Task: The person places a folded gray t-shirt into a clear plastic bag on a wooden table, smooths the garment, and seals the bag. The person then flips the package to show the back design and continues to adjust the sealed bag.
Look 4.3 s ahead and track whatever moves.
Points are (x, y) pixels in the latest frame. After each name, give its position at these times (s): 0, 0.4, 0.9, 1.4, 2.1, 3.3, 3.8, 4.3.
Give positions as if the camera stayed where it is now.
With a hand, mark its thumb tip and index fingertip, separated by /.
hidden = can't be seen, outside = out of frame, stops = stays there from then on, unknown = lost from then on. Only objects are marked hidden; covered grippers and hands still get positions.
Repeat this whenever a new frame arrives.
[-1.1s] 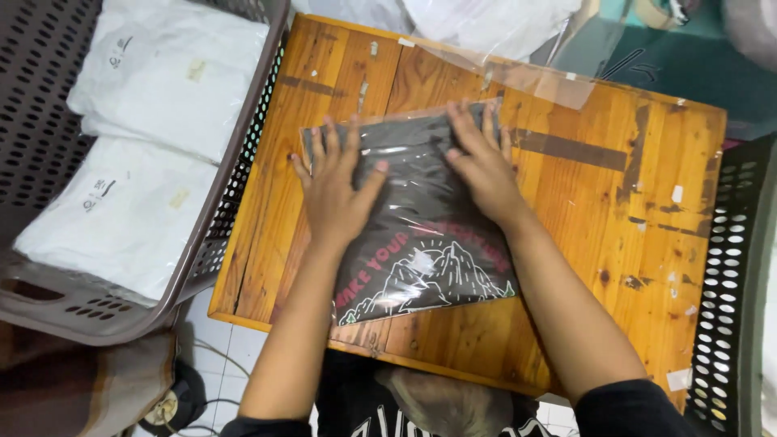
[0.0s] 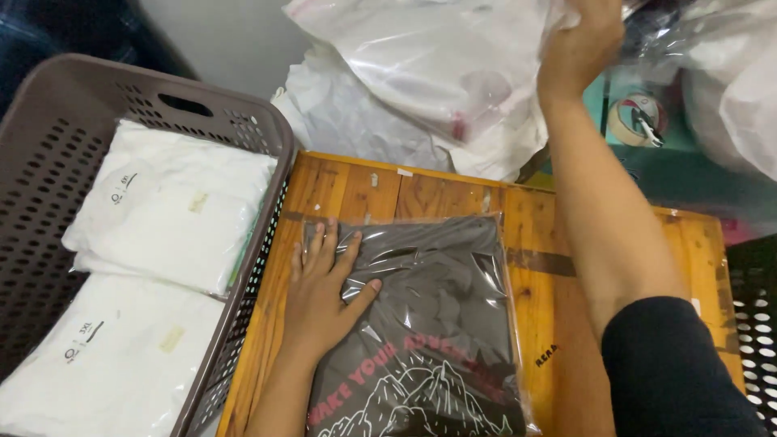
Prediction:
gray printed t-shirt in clear bag: (410, 334) (410, 334) (410, 334) (410, 334) (410, 334) (410, 334) (393, 304) (391, 327)
empty clear plastic bag: (510, 49) (499, 61) (599, 48) (634, 50) (645, 45) stops
tape roll with pen and small tools: (637, 119) (637, 119) (637, 119) (637, 119) (637, 119) (635, 128) (604, 296) (594, 343)
left hand: (376, 281)/(360, 232) (375, 280)/(359, 231) (377, 284)/(361, 233) (376, 284)/(360, 234) (377, 284)/(361, 233) (378, 285)/(360, 233) (367, 265)/(350, 215) (575, 369)/(550, 294)
right hand: (581, 38)/outside (523, 76)/(535, 13) (578, 117)/(645, 6) (697, 65)/(705, 30) (631, 146)/(636, 125) (627, 153)/(628, 134) (630, 296)/(627, 258) (631, 321)/(603, 290)

